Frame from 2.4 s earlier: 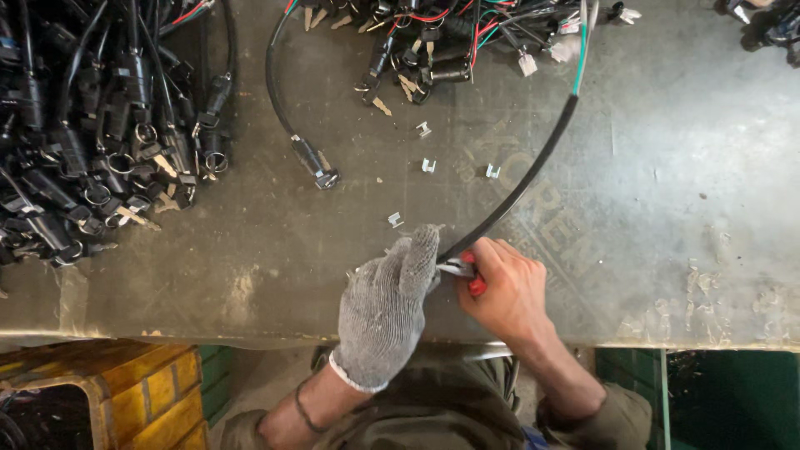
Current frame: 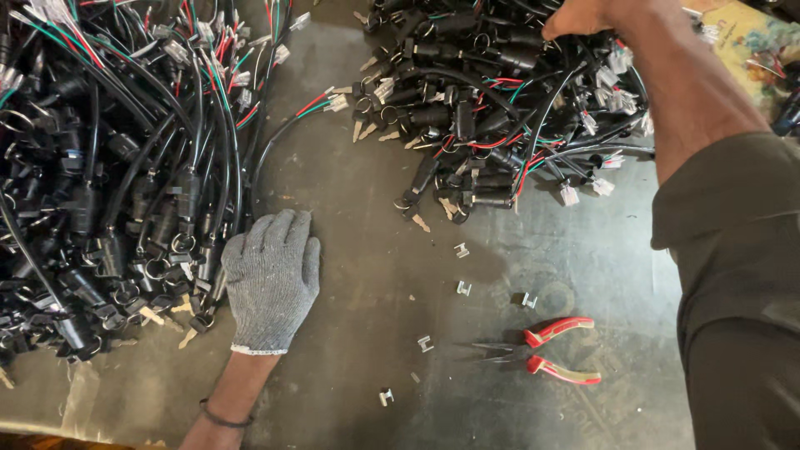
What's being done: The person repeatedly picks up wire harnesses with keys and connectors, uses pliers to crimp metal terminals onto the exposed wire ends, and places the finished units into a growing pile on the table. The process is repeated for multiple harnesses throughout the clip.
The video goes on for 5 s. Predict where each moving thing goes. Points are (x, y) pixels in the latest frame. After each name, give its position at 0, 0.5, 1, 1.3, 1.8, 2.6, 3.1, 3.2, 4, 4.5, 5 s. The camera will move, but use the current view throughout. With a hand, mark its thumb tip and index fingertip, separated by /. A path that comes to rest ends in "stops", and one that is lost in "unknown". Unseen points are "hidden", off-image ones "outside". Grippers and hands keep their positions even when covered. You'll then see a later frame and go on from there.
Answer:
bundle of key switch harnesses: hidden hidden (464, 187) (480, 262) (481, 238) (493, 253) stops
black key switch harness with blue-marked barrel: (254, 200) (257, 200) (258, 213) (259, 224) stops
black key switch harness: hidden hidden hidden hidden hidden (549, 335) (417, 372) (372, 429) outside (449, 333) (361, 352)
left hand: (313, 241)/(302, 215) (315, 238)/(306, 213) (308, 227)/(301, 199) (372, 348)/(360, 303) (412, 299)/(435, 260) (507, 392)/(494, 346) (428, 379)/(429, 358) (438, 385)/(442, 362) outside/(536, 439) (450, 396)/(468, 394) (462, 402)/(456, 375)

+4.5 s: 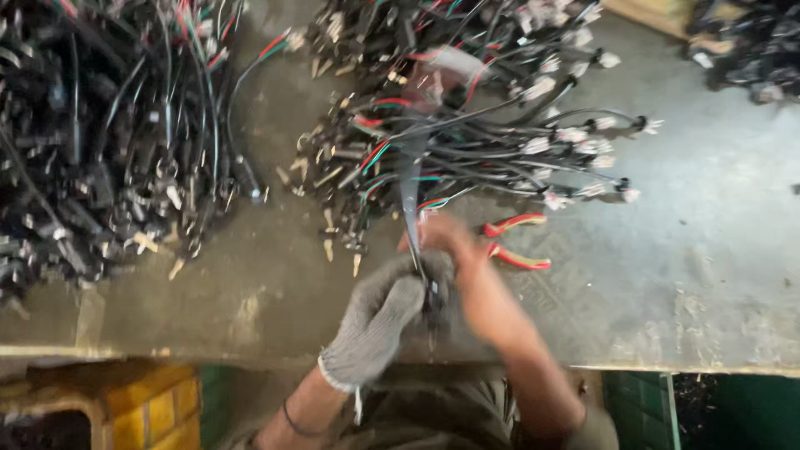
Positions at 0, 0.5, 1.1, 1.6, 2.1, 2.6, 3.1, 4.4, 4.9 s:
red and yellow pliers: (498, 241) (498, 241) (498, 241) (498, 241) (498, 241) (498, 241) (481, 297) (464, 310) (462, 309)
black key switch harness: (412, 231) (340, 266) (339, 280) (379, 222) (361, 284) (394, 190) (498, 231) (490, 215) (502, 225)
left hand: (419, 287)/(437, 287) (432, 295)/(424, 270) (435, 306)/(420, 267) (441, 310)/(438, 259) (430, 331)/(438, 315) (404, 272)/(414, 253) (424, 311)/(442, 277) (447, 330)/(428, 268) (423, 313)/(428, 263)
right hand: (438, 239)/(434, 216) (456, 298)/(446, 271) (453, 306)/(443, 275) (443, 297)/(435, 300) (440, 328)/(415, 311) (450, 287)/(480, 231) (465, 294)/(468, 277) (443, 303)/(451, 284) (448, 316)/(458, 293)

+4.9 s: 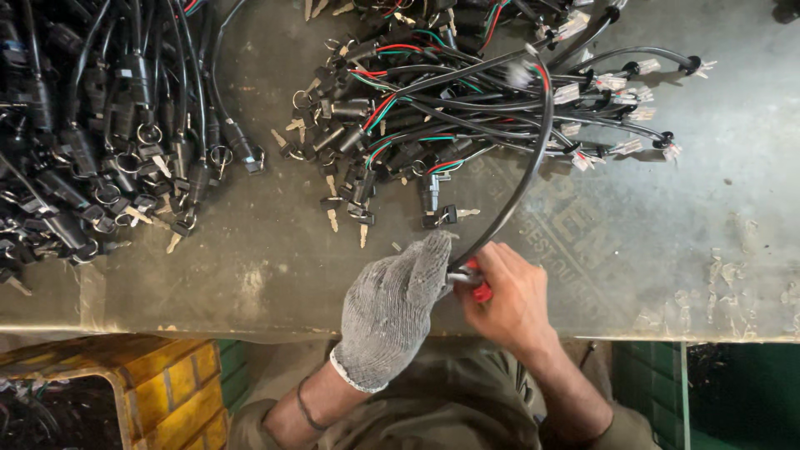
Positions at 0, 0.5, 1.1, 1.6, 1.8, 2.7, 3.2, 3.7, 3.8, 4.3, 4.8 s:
red and yellow pliers: (476, 281) (484, 288) (515, 211) (522, 209) stops
black key switch harness: (522, 190) (521, 250) (123, 107) hidden hidden hidden hidden hidden hidden hidden hidden
black key switch harness: (444, 79) (444, 79) (444, 79) (444, 79) (422, 106) (412, 257) (457, 300) (450, 300) (421, 196) (359, 309) (334, 286)
left hand: (434, 285)/(440, 233) (466, 328)/(473, 254) (216, 183)/(175, 144) (384, 151)/(352, 95) (396, 149)/(377, 98) (429, 266)/(427, 247) (494, 332)/(484, 294) (451, 283)/(474, 291) (415, 259)/(444, 252) (441, 295)/(433, 270) (460, 280)/(441, 246)
right hand: (460, 286)/(472, 262) (444, 282)/(459, 258) (493, 190)/(513, 147) (438, 102)/(430, 72) (439, 113)/(433, 103) (442, 283)/(442, 275) (552, 338)/(540, 312) (533, 184)/(528, 135) (474, 225)/(477, 191) (464, 279)/(457, 239) (476, 279)/(464, 244)

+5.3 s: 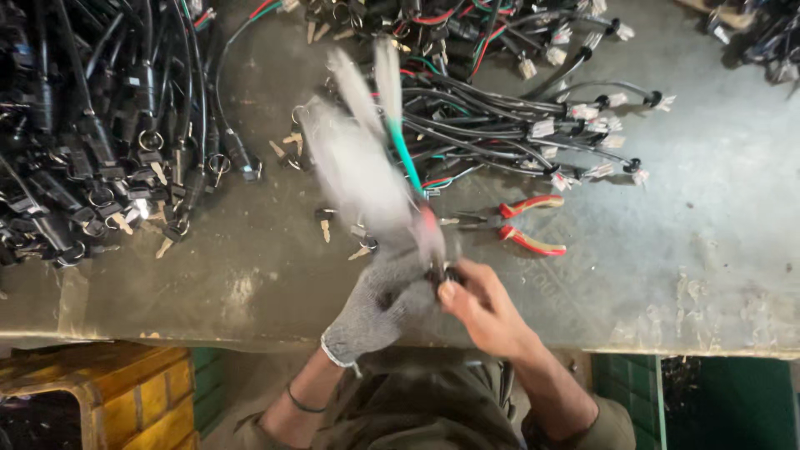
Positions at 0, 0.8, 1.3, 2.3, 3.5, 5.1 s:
red and yellow pliers: (510, 222) (510, 222) (526, 232) (465, 281) (451, 265) (491, 233)
black key switch harness: (429, 231) (444, 152) (494, 160) (519, 189) (489, 208) (78, 143)
left hand: (434, 297)/(446, 261) (449, 270)/(449, 232) (415, 262)/(434, 243) (446, 309)/(423, 240) (421, 289)/(404, 230) (420, 254)/(428, 234)
right hand: (444, 284)/(438, 280) (466, 255)/(473, 239) (515, 249)/(531, 224) (454, 289)/(456, 262) (441, 275)/(455, 256) (400, 314)/(385, 319)

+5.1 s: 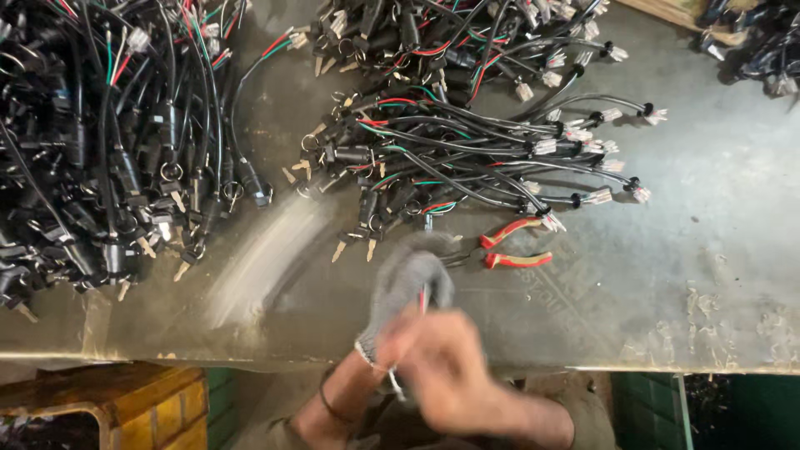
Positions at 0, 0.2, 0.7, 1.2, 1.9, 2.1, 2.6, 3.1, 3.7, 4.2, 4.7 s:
red and yellow pliers: (494, 251) (494, 251) (494, 251) (494, 251) (494, 251) (494, 251) (494, 251) (494, 251) (494, 251) (496, 249) (470, 279)
black key switch harness: (415, 319) (432, 286) (465, 276) (529, 303) (344, 279) (351, 272) (336, 288) (395, 214) (435, 203) (440, 182) (518, 246)
left hand: (425, 272)/(434, 252) (435, 291)/(441, 280) (467, 307)/(465, 266) (466, 335)/(472, 321) (433, 294)/(419, 270) (448, 299)/(434, 277) (445, 298)/(428, 259) (444, 308)/(459, 269) (453, 302)/(460, 289) (417, 273)/(428, 260) (419, 291)/(438, 254)
right hand: (406, 332)/(391, 338) (437, 317)/(438, 309) (482, 282)/(477, 279) (705, 163)/(614, 230) (452, 298)/(443, 255) (452, 298)/(449, 263) (455, 309)/(449, 269) (458, 295)/(449, 286) (466, 304)/(444, 276) (483, 277)/(501, 228) (477, 291)/(465, 268)

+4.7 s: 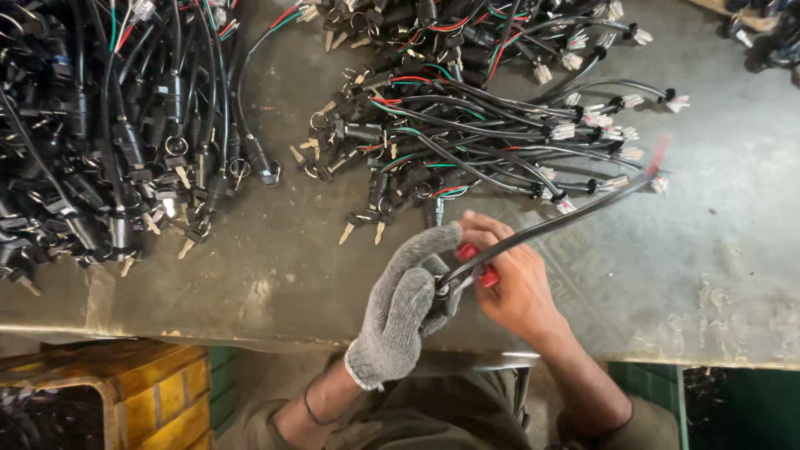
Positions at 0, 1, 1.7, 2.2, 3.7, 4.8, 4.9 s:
red and yellow pliers: (478, 266) (470, 282) (479, 290) (480, 295) (491, 246) stops
black key switch harness: (531, 233) (493, 186) (518, 217) (546, 269) (130, 109) stops
black key switch harness: hidden hidden hidden hidden (489, 236) (541, 317) (542, 305)
left hand: (428, 276)/(448, 239) (447, 306)/(423, 241) (437, 299)/(432, 251) (445, 336)/(458, 272) (443, 303)/(444, 278) (506, 356)/(513, 344) (497, 338)/(502, 334)
right hand: (483, 279)/(472, 256) (459, 294)/(462, 261) (473, 296)/(483, 276) (444, 292)/(462, 273) (501, 249)/(478, 241) (677, 253)/(631, 311) (706, 241)/(656, 297)

